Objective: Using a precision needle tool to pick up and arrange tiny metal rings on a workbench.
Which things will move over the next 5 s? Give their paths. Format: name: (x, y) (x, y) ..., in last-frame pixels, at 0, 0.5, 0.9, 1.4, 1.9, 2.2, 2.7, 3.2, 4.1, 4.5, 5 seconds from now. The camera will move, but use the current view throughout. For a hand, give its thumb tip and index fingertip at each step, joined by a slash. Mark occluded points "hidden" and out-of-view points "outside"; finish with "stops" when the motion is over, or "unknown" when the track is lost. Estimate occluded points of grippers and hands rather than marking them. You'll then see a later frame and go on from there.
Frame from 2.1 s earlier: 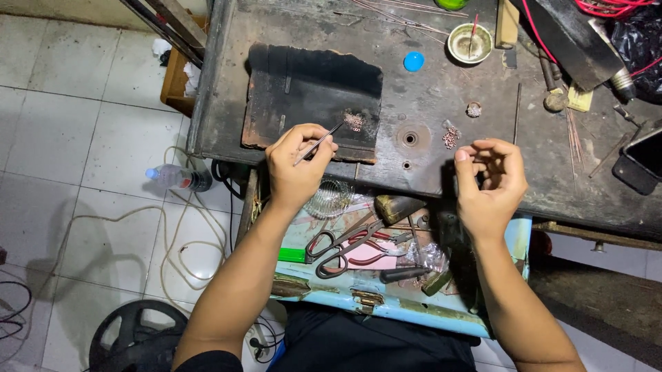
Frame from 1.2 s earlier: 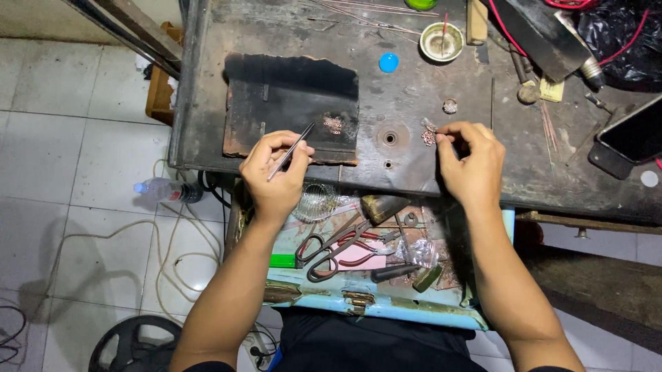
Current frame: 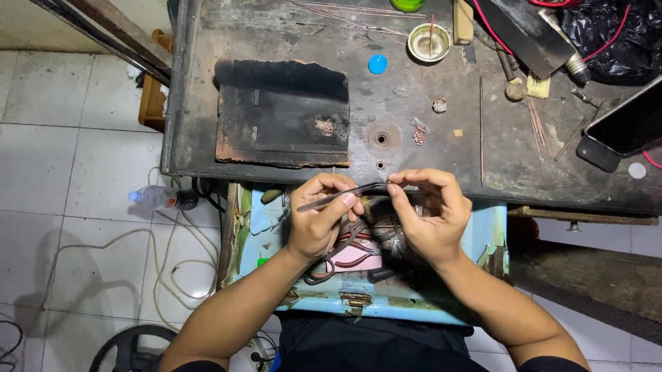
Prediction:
metal tweezers: (339, 195) (338, 193) (338, 192) (283, 155) (289, 151) (289, 149) (288, 150) (287, 151) (286, 151) (286, 154) (295, 162)
tiny copper ring: (388, 183) (385, 183) (384, 182) (307, 127) (314, 126) (314, 125) hidden hidden hidden hidden hidden
left hand: (351, 194)/(345, 193) (350, 192)/(346, 190) (351, 190)/(347, 189) (291, 146)/(287, 149) (293, 146)/(292, 146) (294, 145)/(292, 146) (293, 145)/(292, 147) (293, 145)/(292, 146) (291, 144)/(292, 147) (292, 146)/(290, 147) (304, 154)/(299, 156)
right hand: (391, 186)/(409, 180) (390, 185)/(405, 182) (389, 185)/(404, 181) (434, 150)/(447, 147) (432, 148)/(448, 146) (431, 149)/(445, 145) (432, 148)/(446, 144) (428, 147)/(443, 143) (428, 148)/(443, 144) (444, 138)/(446, 135) (427, 145)/(428, 142)

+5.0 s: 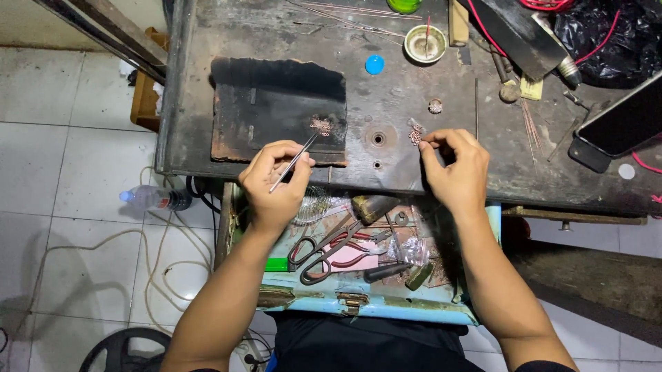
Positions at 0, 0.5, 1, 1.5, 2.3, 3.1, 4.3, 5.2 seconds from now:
metal tweezers: (294, 161) (309, 176) (341, 225) (355, 240) (360, 242) (299, 165) (302, 169) (333, 200)
tiny copper ring: hidden (426, 142) (394, 196) (396, 207) (399, 213) (314, 135) hidden hidden
left hand: (303, 153)/(297, 155) (321, 166)/(317, 167) (353, 220)/(348, 219) (362, 241)/(361, 241) (366, 244)/(366, 242) (303, 153)/(302, 160) (306, 158)/(302, 165) (345, 198)/(338, 197)
right hand: (424, 145)/(425, 142) (431, 142)/(432, 142) (399, 195)/(410, 192) (402, 202)/(415, 201) (403, 202)/(416, 197) (440, 139)/(446, 134) (427, 135)/(427, 132) (400, 185)/(403, 186)

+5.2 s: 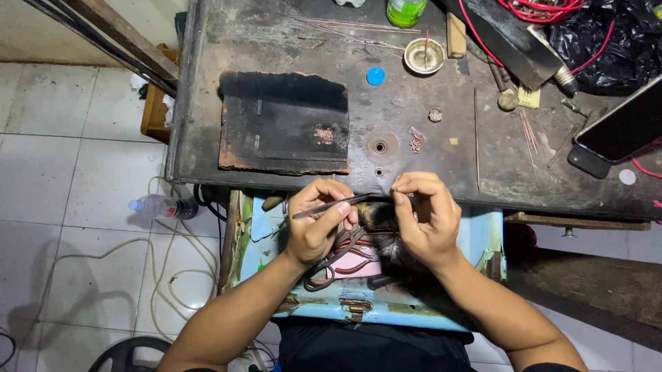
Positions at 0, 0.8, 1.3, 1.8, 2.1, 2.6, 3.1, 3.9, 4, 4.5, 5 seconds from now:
metal tweezers: (334, 205) (335, 203) (290, 183) (292, 167) (293, 166) (292, 166) (303, 176) stops
tiny copper ring: (393, 191) (383, 199) (346, 169) (313, 142) (314, 142) (314, 142) (316, 144) hidden hidden hidden hidden
left hand: (346, 203)/(340, 203) (345, 205)/(342, 202) (311, 168)/(308, 172) (298, 158)/(295, 162) (298, 159)/(295, 162) (297, 158)/(294, 163) (309, 166)/(310, 168) stops
right hand: (399, 190)/(403, 191) (385, 200)/(402, 206) (400, 182)/(421, 174) (423, 158)/(442, 154) (422, 157)/(440, 154) (423, 156)/(441, 153) stops

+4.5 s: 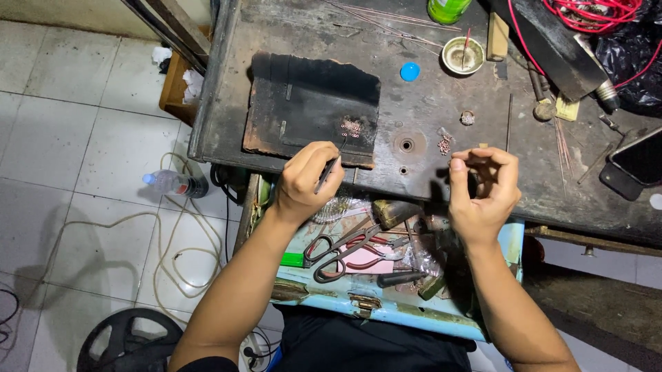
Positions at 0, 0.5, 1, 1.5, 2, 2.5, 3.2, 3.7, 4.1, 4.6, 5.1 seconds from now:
metal tweezers: (330, 165) (330, 166) (331, 166) (326, 165) (326, 164) (321, 161) (317, 159) (338, 178) (364, 197) stops
tiny copper ring: hidden hidden hidden hidden hidden hidden hidden (437, 174) (418, 193) (413, 194) (410, 193)
left hand: (338, 157)/(339, 159) (336, 157)/(339, 159) (337, 158)/(340, 159) (332, 156)/(333, 159) (331, 153)/(331, 158) (328, 149)/(325, 155) (326, 148)/(320, 153) (357, 174)/(353, 173) (375, 198)/(370, 195) stops
right hand: (460, 156)/(476, 155) (460, 156)/(475, 156) (459, 157)/(475, 156) (459, 156)/(476, 156) (462, 153)/(477, 153) (463, 151)/(466, 149) (454, 153)/(456, 151) (444, 175)/(450, 179) (420, 194)/(436, 203) (415, 195)/(433, 205) (410, 193)/(418, 193)

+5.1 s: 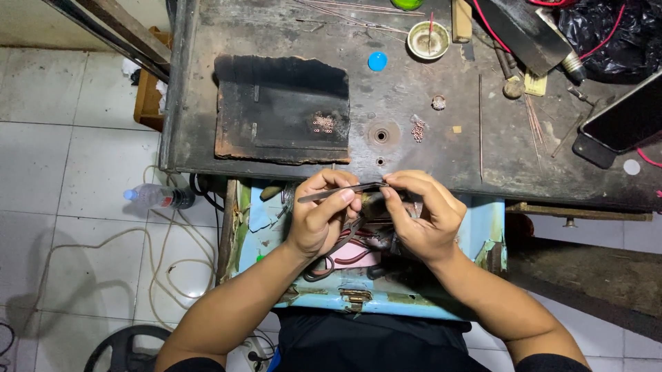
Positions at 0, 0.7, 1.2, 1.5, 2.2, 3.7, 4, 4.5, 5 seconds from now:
metal tweezers: (338, 192) (338, 192) (337, 191) (337, 191) (289, 158) stops
tiny copper ring: (384, 184) (384, 184) (383, 183) (382, 183) (308, 131) (308, 130) hidden hidden hidden
left hand: (350, 192)/(347, 189) (350, 192)/(347, 189) (349, 191)/(347, 188) (349, 191)/(346, 188) (294, 148)/(292, 154) stops
right hand: (383, 184)/(390, 183) (384, 183)/(392, 187) (384, 183)/(391, 187) (382, 183)/(390, 187) (418, 143)/(419, 146) (429, 137)/(427, 140) stops

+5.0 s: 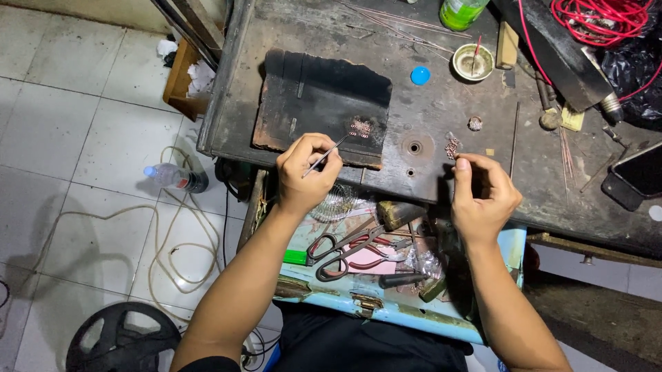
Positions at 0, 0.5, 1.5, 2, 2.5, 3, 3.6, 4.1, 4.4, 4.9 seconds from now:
metal tweezers: (325, 156) (329, 161) (369, 161) (357, 221) (359, 204) (381, 241) (381, 244) (383, 247) (387, 248) (389, 247)
tiny copper ring: hidden hidden hidden hidden (434, 191) (424, 215) (424, 219) (427, 224) (426, 228) (423, 230)
left hand: (330, 149)/(329, 154) (337, 152)/(336, 158) (403, 156)/(402, 155) (381, 216)/(374, 214) (373, 198)/(370, 199) (391, 239)/(390, 240) (387, 246)/(388, 243) (386, 250)/(388, 247) stops
right hand: (465, 156)/(462, 158) (471, 154)/(470, 155) (469, 156)/(466, 144) (463, 145)/(460, 141) (443, 185)/(445, 186) (427, 212)/(444, 203) (428, 218)/(443, 209) (430, 219)/(447, 207) (429, 219)/(444, 204) (427, 219)/(439, 199)

